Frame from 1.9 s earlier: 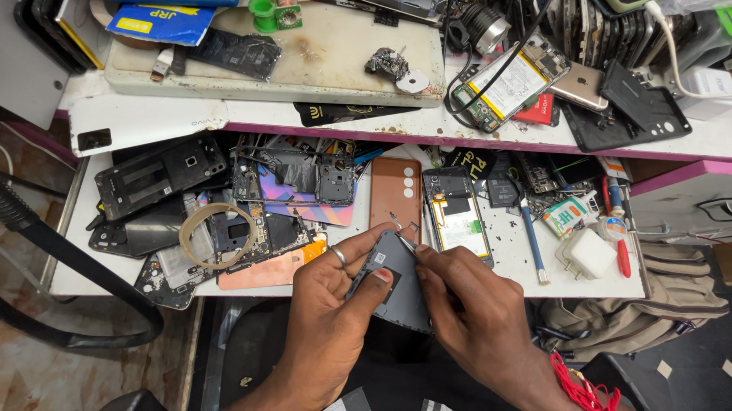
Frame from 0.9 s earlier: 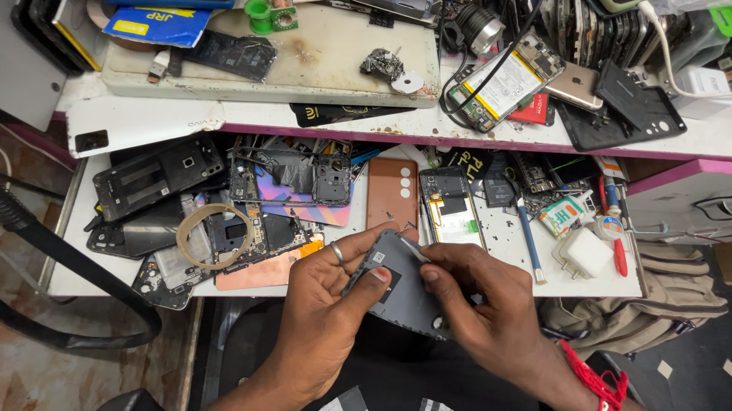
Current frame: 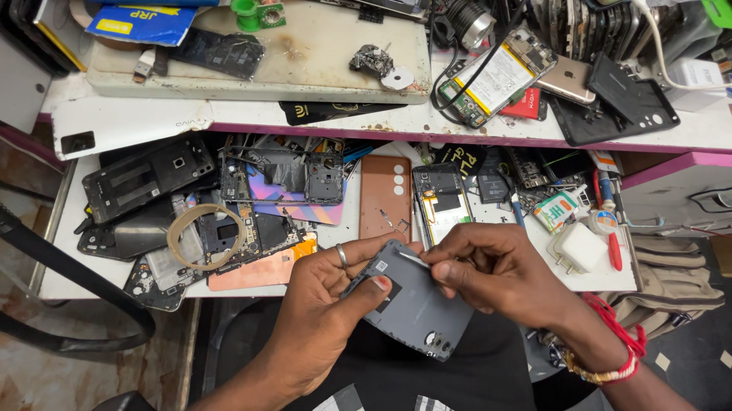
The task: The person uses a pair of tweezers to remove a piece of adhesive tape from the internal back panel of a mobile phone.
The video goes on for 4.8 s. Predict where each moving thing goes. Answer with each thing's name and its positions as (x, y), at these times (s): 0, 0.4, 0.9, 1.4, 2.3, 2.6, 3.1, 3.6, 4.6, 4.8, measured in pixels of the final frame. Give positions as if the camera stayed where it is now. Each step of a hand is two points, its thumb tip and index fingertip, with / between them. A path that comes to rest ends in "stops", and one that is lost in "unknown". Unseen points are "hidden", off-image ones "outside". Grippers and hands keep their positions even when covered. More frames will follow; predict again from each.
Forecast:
gray phone back panel: (412, 301) (407, 297) (416, 318) (398, 306) (391, 304) (392, 306) (386, 301) (384, 308) (362, 309) (359, 303)
metal tweezers: (421, 263) (414, 255) (401, 259) (391, 244) (388, 244) (384, 250) hidden hidden hidden hidden
left hand: (391, 282)/(408, 246) (384, 281)/(393, 241) (394, 287)/(400, 249) (378, 280)/(378, 238) (374, 277)/(384, 245) (376, 277)/(389, 243) (366, 274)/(373, 233) (362, 283)/(370, 243) (350, 239)/(361, 245) (347, 234)/(353, 247)
right hand: (439, 269)/(428, 270) (428, 268)/(417, 256) (417, 272)/(407, 262) (420, 278)/(401, 251) (417, 274)/(395, 247) (414, 272)/(394, 254) (412, 266)/(395, 237) (413, 275)/(391, 251) (418, 246)/(418, 233) (425, 241)/(426, 238)

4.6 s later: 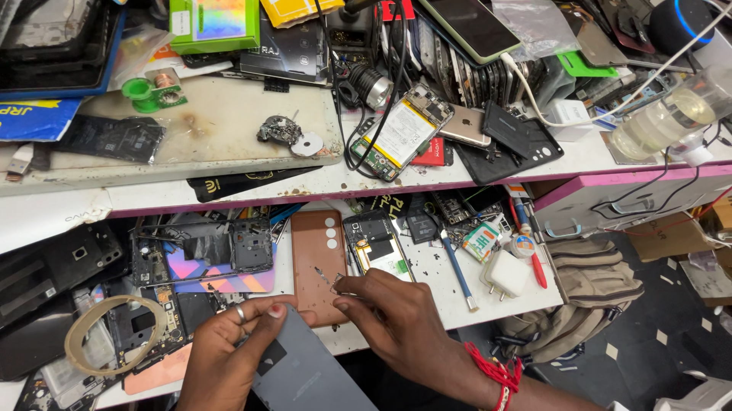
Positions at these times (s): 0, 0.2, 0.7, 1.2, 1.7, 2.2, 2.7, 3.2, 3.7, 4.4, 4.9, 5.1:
gray phone back panel: (303, 374) (301, 368) (298, 362) (301, 363) (307, 372) (309, 378) (309, 382) (311, 387) (310, 386) (310, 384) (332, 379) (330, 380)
metal tweezers: hidden hidden hidden hidden hidden hidden hidden hidden hidden hidden (335, 315) (318, 318)
left hand: (281, 304)/(296, 306) (279, 298)/(289, 309) (280, 299)/(290, 310) (278, 300)/(288, 312) (281, 301)/(289, 311) (286, 311)/(295, 317) (291, 315)/(302, 322) (305, 317)/(304, 326) (310, 335)/(301, 331) (303, 333)/(305, 330) (309, 332)/(313, 314) (309, 330)/(319, 320)
right hand: (345, 302)/(344, 289) (351, 296)/(352, 293) (364, 273)/(368, 270) (357, 293)/(354, 285) (347, 300)/(359, 285) (358, 289)/(357, 292) (352, 297)/(349, 293) (436, 250)/(431, 241) (433, 246)/(434, 243) (426, 250)/(411, 232) (344, 328)/(334, 307) (344, 332)/(323, 312)

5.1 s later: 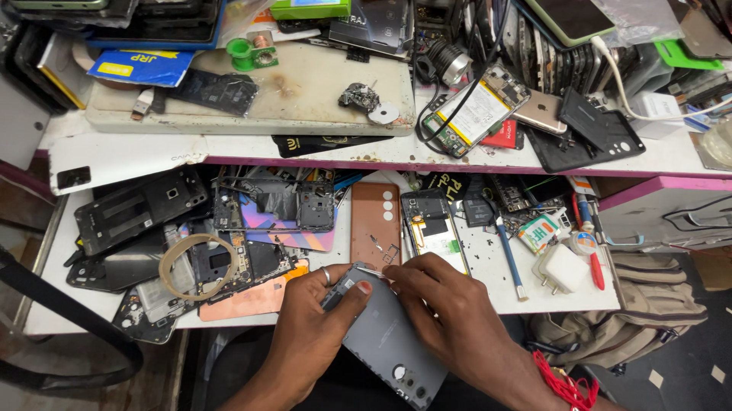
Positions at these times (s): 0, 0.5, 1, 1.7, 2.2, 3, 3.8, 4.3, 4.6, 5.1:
metal tweezers: (381, 276) (376, 275) (377, 277) (394, 286) (379, 283) (374, 273) (385, 281) (383, 277) (381, 274) (385, 284)
right hand: (404, 294)/(386, 271) (407, 309)/(383, 271) (408, 304)/(386, 267) (400, 301)/(396, 271) (393, 305)/(386, 276) (396, 298)/(383, 269) (394, 297)/(385, 275) (396, 288)/(392, 265) (411, 296)/(390, 265) (392, 303)/(389, 282)

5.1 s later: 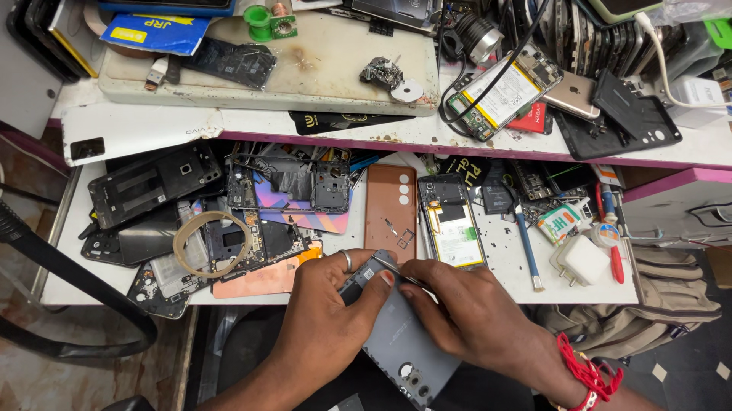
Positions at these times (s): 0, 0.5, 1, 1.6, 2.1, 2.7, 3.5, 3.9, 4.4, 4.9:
gray phone back panel: (399, 329) (402, 329) (401, 331) (395, 322) (394, 324) (390, 315) (389, 304) stops
metal tweezers: (403, 274) (401, 265) (394, 269) (399, 257) (400, 259) (405, 270) (393, 256) (389, 254) (399, 258) (387, 250)
left hand: (390, 277)/(399, 277) (394, 277)/(400, 273) (393, 278)/(400, 274) (384, 267)/(385, 266) (387, 270)/(387, 268) (386, 269)/(377, 261) (373, 260)/(383, 241) (374, 261)/(382, 240) stops
right hand: (409, 294)/(407, 271) (429, 284)/(412, 253) (423, 288)/(405, 257) (418, 269)/(417, 257) (420, 267)/(413, 258) (413, 285)/(407, 262) (412, 276)/(408, 257) (414, 282)/(404, 256) (421, 270)/(411, 249) (415, 280)/(399, 253)

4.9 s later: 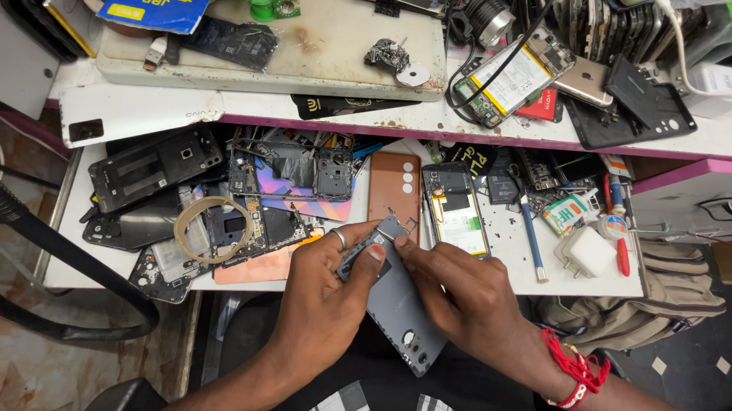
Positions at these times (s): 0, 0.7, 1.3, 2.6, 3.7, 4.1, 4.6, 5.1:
gray phone back panel: (395, 297) (400, 305) (400, 304) (403, 300) (397, 290) (396, 283) (394, 277) (396, 270)
metal tweezers: (392, 239) (400, 247) (402, 254) (408, 243) (402, 246) (397, 242) (400, 248) (408, 249)
right hand: (420, 269)/(404, 242) (411, 272)/(403, 235) (408, 272)/(405, 253) (424, 252)/(425, 244) (419, 258)/(420, 244) (424, 263)/(412, 233) (413, 264)/(413, 250) (415, 264)/(419, 254)

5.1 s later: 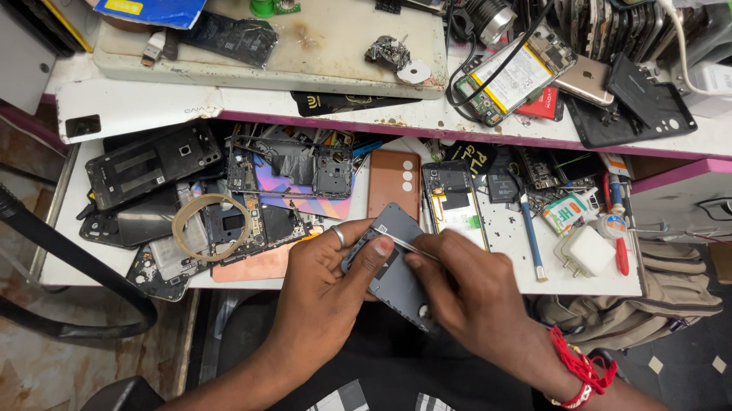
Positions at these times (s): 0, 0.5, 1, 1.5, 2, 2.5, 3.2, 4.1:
metal tweezers: (407, 247) (418, 248) (397, 231) (399, 244) (398, 240) (399, 243) (397, 239) (401, 246)
left hand: (387, 242)/(401, 228) (390, 250)/(404, 229) (390, 251)/(405, 237) (391, 256)/(405, 248) (390, 255)/(408, 247) (389, 254)/(405, 246) (386, 254)/(401, 250) (391, 259)/(405, 246)
right hand: (414, 261)/(419, 251) (421, 257)/(428, 248) (434, 257)/(411, 224) (420, 262)/(406, 229) (424, 262)/(414, 237) (418, 260)/(407, 235) (422, 256)/(409, 226) (414, 261)/(414, 243)

